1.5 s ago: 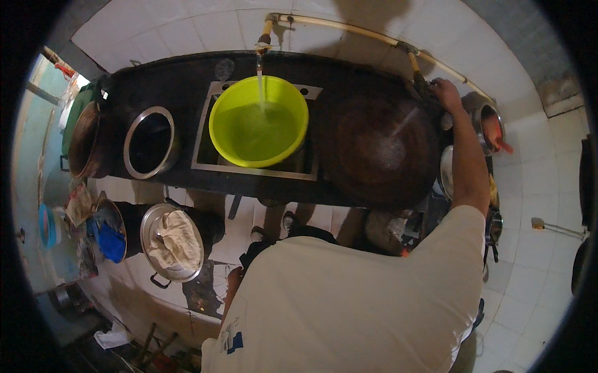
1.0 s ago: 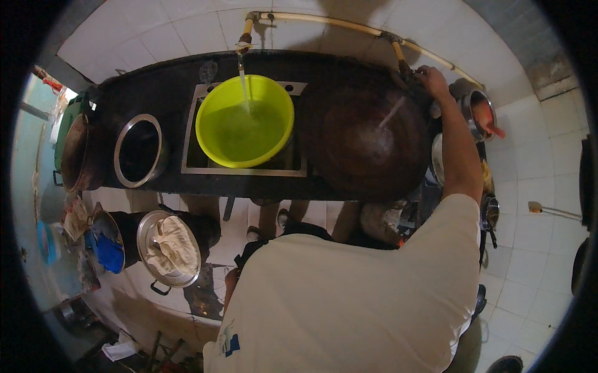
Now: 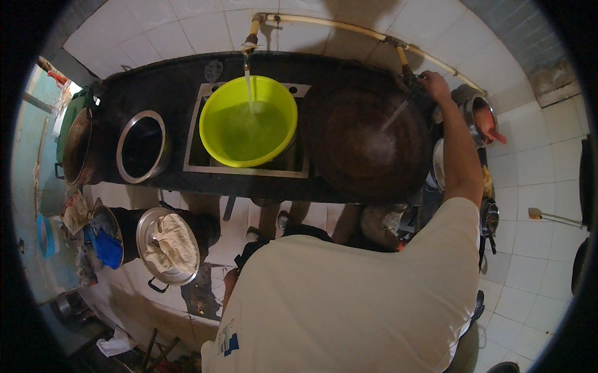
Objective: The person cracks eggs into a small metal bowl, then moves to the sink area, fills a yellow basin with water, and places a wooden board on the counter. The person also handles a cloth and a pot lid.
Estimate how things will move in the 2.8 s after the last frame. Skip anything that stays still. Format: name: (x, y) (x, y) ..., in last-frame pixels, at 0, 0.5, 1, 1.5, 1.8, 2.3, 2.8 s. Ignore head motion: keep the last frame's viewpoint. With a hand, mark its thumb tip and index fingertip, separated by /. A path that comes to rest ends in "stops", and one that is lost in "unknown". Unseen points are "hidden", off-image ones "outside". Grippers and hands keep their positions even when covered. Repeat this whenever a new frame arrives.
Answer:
metal faucet handle: (417, 80) (415, 80) (415, 79) (415, 79) (413, 76) (402, 78) (402, 78)
left hand: (243, 272)/(240, 267) (242, 270)/(239, 266) (241, 274)/(239, 270) (241, 275)/(238, 269) (243, 277)/(239, 272) (241, 275)/(239, 272) (242, 282)/(241, 282)
right hand: (420, 80)/(423, 76) (420, 81)/(423, 76) (420, 80)/(423, 77) (415, 77)/(426, 78) (414, 73)/(427, 75) (412, 62)/(420, 67) (317, 77)/(323, 76)

